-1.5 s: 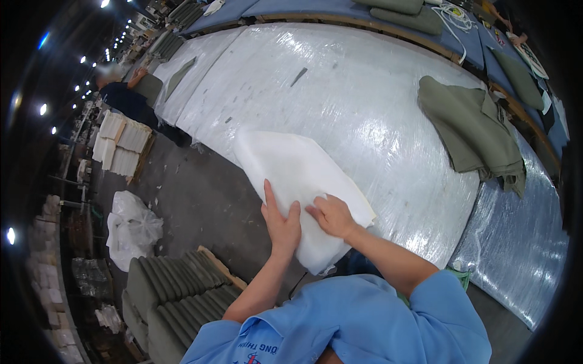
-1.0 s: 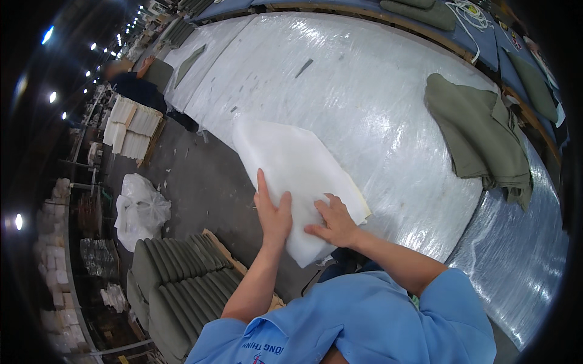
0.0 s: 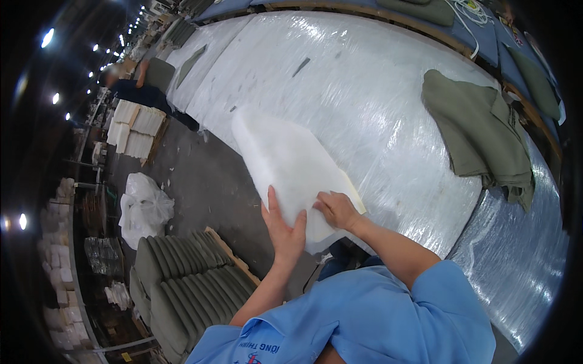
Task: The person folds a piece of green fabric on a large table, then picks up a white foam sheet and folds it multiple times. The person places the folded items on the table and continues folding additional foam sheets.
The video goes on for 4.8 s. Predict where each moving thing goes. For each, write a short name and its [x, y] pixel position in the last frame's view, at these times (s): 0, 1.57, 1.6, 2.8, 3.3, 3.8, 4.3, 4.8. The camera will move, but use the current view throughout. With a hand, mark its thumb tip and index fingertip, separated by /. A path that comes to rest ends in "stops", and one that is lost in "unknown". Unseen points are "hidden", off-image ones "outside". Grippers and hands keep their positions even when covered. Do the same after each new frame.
foam pad wrapped in white batting: [296, 177] [332, 197] [332, 195] [314, 176] [321, 152] [319, 136] [308, 165] [291, 166]
small white batting scrap: hidden [440, 295] [442, 294] [394, 246] [362, 218] hidden hidden hidden
left hand: [299, 215]/[270, 189] [330, 198]/[327, 195] [330, 198]/[326, 194] [340, 189]/[327, 190] [372, 174]/[387, 161] [315, 138]/[333, 110] [273, 155]/[269, 120] [262, 149]/[268, 139]
right hand: [320, 201]/[323, 199] [445, 298]/[457, 301] [443, 297]/[456, 300] [389, 264]/[408, 242] [343, 218]/[357, 205] [350, 177]/[364, 164] [321, 171]/[315, 141] [274, 159]/[278, 151]

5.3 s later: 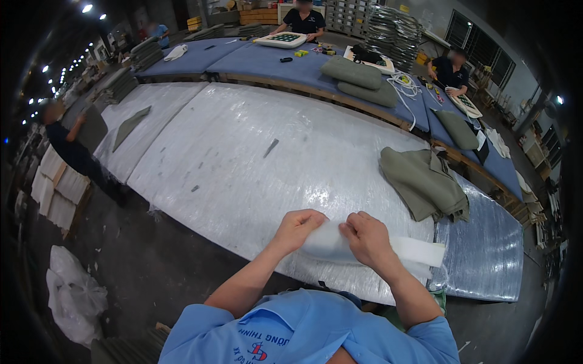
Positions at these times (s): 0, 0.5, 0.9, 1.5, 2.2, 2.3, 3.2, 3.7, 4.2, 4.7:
foam pad wrapped in white batting: [364, 248] [370, 253] [364, 237] [369, 238] [380, 240] [380, 243] [382, 242] [378, 241] [375, 244] [370, 250]
left hand: [321, 218]/[326, 221] [339, 253]/[340, 224] [350, 239]/[340, 208] [357, 232]/[344, 213] [373, 222]/[365, 222] [373, 222]/[366, 222] [397, 233]/[378, 231] [396, 234]/[380, 233] [395, 236]/[380, 237] [391, 246]/[376, 248]
right hand: [344, 225]/[351, 230] [343, 219]/[350, 225] [362, 242]/[372, 224] [376, 229]/[383, 227] [398, 239]/[408, 230] [395, 241]/[405, 234] [420, 223]/[423, 222] [419, 230]/[424, 233] [416, 237]/[420, 240] [406, 244]/[409, 246]

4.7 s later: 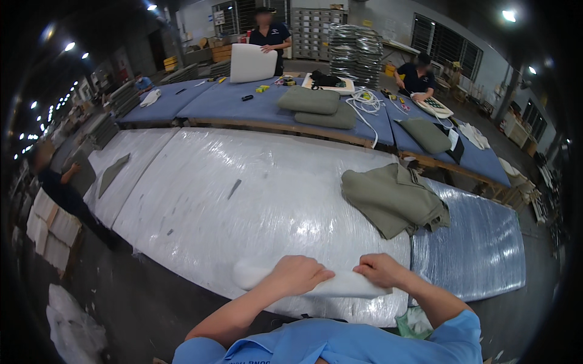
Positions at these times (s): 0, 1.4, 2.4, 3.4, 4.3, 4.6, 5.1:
foam pad wrapped in white batting: [314, 280] [318, 293] [315, 291] [316, 290] [317, 291] [316, 291] [322, 286]
left hand: [331, 275]/[320, 278] [347, 293]/[329, 294] [321, 296]/[310, 293] [301, 295]/[292, 287] [282, 281]/[273, 288] [279, 286]/[268, 276] [272, 278]/[264, 274]
right hand: [355, 270]/[362, 271] [352, 295]/[357, 299] [334, 297]/[341, 287] [309, 294]/[316, 295] [292, 295]/[299, 292] [296, 289]/[304, 289] [285, 280]/[298, 274]

